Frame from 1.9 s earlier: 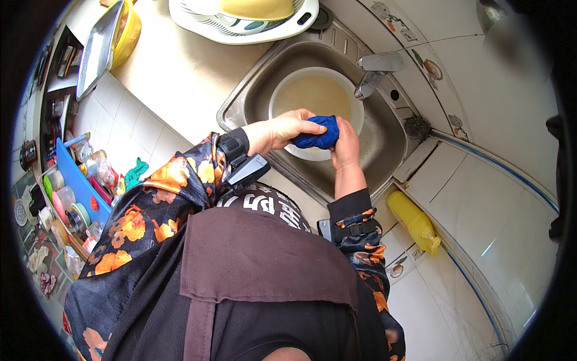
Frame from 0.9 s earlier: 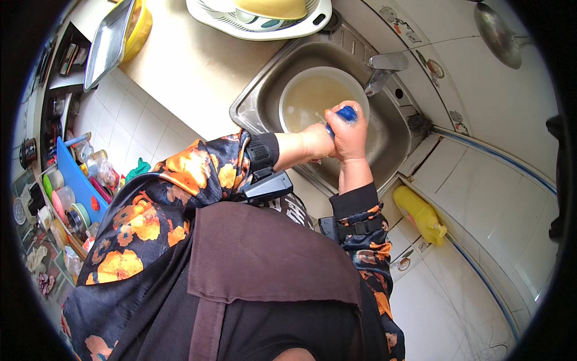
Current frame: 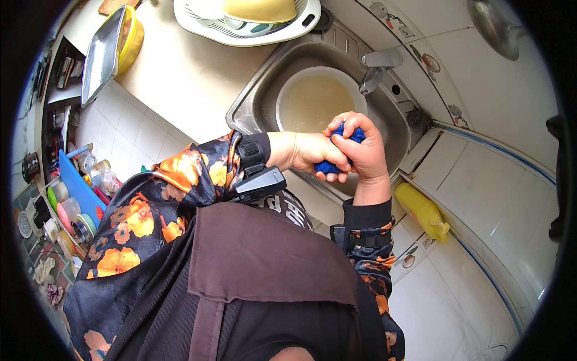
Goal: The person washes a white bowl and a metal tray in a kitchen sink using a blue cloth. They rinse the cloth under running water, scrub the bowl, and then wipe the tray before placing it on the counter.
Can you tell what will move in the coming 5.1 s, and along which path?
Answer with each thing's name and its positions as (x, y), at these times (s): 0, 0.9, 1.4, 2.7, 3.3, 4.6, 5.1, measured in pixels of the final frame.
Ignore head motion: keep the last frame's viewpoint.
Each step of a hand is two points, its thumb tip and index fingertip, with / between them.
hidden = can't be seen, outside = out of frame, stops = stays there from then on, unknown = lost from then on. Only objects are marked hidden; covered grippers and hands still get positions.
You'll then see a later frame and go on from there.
blue cloth: (343, 140) (292, 104) (279, 101) (282, 102) (274, 95) (304, 98) (338, 97)
large white bowl: (321, 109) (320, 113) (342, 125) (374, 164) (355, 155) (312, 111) (312, 111)
left hand: (350, 170)/(346, 172) (292, 129)/(287, 128) (287, 122)/(280, 121) (289, 122)/(282, 120) (287, 111)/(279, 111) (314, 102)/(302, 101) (334, 103)/(332, 100)
right hand: (336, 140)/(346, 135) (347, 137)/(352, 139) (371, 148)/(371, 149) (393, 207)/(395, 208) (375, 188)/(378, 187) (396, 65)/(388, 60) (338, 113)/(344, 106)

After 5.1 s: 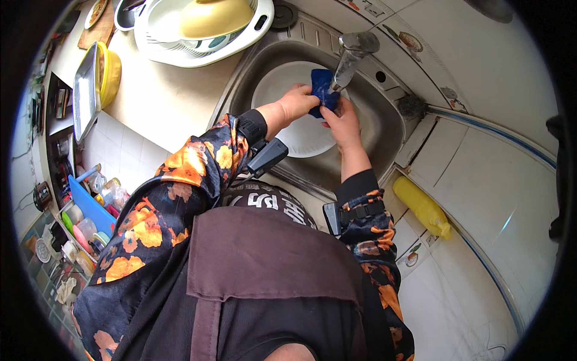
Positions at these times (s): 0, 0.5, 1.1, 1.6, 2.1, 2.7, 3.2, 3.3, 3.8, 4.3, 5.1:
blue cloth: (323, 92) (311, 101) (313, 113) (303, 131) (293, 113) (292, 104) (300, 100) (299, 104) (293, 114) (294, 100) (283, 129)
left hand: (320, 99)/(319, 96) (311, 98)/(311, 98) (312, 117)/(313, 113) (271, 129)/(274, 120) (259, 137)/(271, 124) (276, 131)/(282, 113) (281, 128)/(282, 108) (280, 124)/(277, 102) (295, 113)/(294, 113) (289, 109)/(283, 97) (289, 101)/(295, 117)
right hand: (324, 109)/(332, 99) (310, 112)/(316, 106) (299, 121)/(310, 97) (321, 134)/(319, 128) (316, 157)/(318, 133) (293, 140)/(295, 113) (304, 132)/(301, 112) (312, 125)/(312, 109) (279, 123)/(286, 127) (298, 133)/(302, 113) (275, 138)/(286, 133)

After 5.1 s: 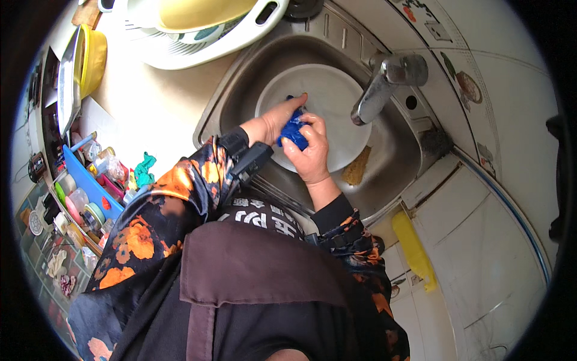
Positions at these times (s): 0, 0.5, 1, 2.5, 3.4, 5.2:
blue cloth: (294, 129) (315, 122) (302, 115) (304, 103) (315, 126) (294, 112)
left hand: (305, 96)/(309, 114) (310, 97)/(310, 103) (296, 120)/(289, 102) (301, 123)/(289, 115) (300, 116)/(303, 109) (303, 101)/(308, 118)
right hand: (285, 142)/(297, 137) (326, 111)/(328, 108) (315, 131)/(319, 125) (310, 136)/(318, 120) (370, 117)/(380, 111) (288, 131)/(294, 135)

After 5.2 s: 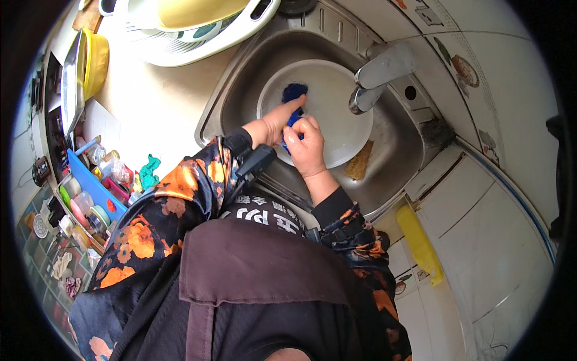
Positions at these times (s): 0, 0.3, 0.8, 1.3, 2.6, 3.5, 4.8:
blue cloth: (294, 110) (297, 117) (302, 105) (313, 105) (309, 112) (335, 132) (326, 137)
left hand: (302, 99)/(308, 116) (304, 110)/(309, 107) (297, 112)/(290, 97) (304, 108)/(297, 107) (314, 115)/(311, 125) (321, 160)/(326, 136) (311, 145)/(318, 136)
right hand: (289, 128)/(294, 133) (304, 107)/(308, 118) (309, 129)/(318, 124) (318, 128)/(325, 116) (316, 144)/(313, 125) (337, 142)/(338, 124) (314, 136)/(329, 125)

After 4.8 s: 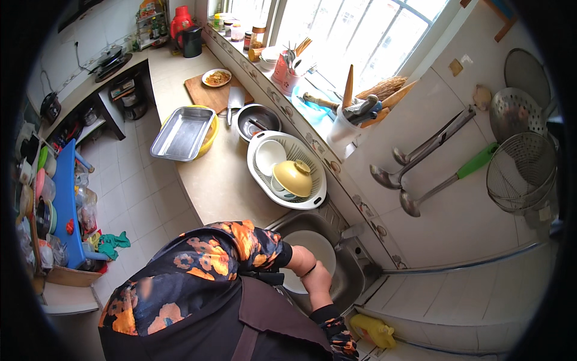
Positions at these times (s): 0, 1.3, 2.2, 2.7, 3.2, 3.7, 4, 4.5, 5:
blue cloth: (308, 271) hidden (314, 248) (295, 273) (321, 272) (315, 257) (311, 247) (316, 268) hidden
left hand: (300, 273)/(303, 270) (304, 276)/(299, 270) (310, 256)/(308, 253) (308, 286)/(302, 282) (314, 274)/(312, 272) (307, 268)/(308, 265) (309, 260)/(305, 260) (304, 281)/(302, 277) (311, 262)/(318, 259)
right hand: (302, 269)/(311, 265) (313, 260)/(316, 257) (329, 264)/(340, 254) (317, 270)/(312, 259) (308, 270)/(313, 264) (302, 274)/(307, 268) (314, 266)/(323, 245) (319, 268)/(322, 266) (304, 267)/(307, 262)

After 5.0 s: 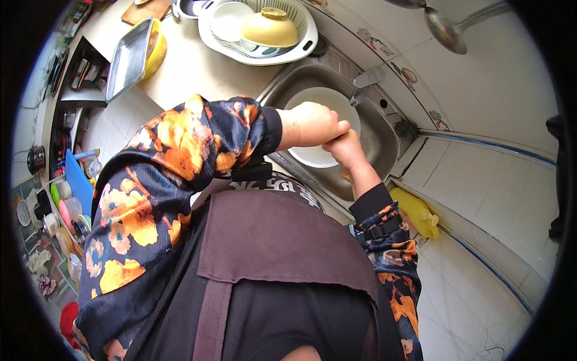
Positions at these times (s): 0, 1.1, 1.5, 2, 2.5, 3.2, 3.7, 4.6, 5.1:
blue cloth: hidden hidden hidden (365, 118) (374, 203) hidden hidden (302, 100) (185, 125)
left hand: (325, 136)/(334, 129) (320, 144)/(320, 143) (334, 139)/(333, 132) (358, 133)/(354, 130) (395, 189)/(396, 203) (354, 162)/(347, 159) (342, 142)/(337, 149) (303, 111)/(299, 107) (163, 129)/(176, 120)
right hand: (319, 143)/(322, 135) (319, 139)/(326, 134) (321, 149)/(326, 143) (364, 139)/(382, 98) (426, 204)/(438, 194) (338, 104)/(333, 105) (324, 104)/(322, 104) (311, 102)/(306, 103) (195, 109)/(191, 107)

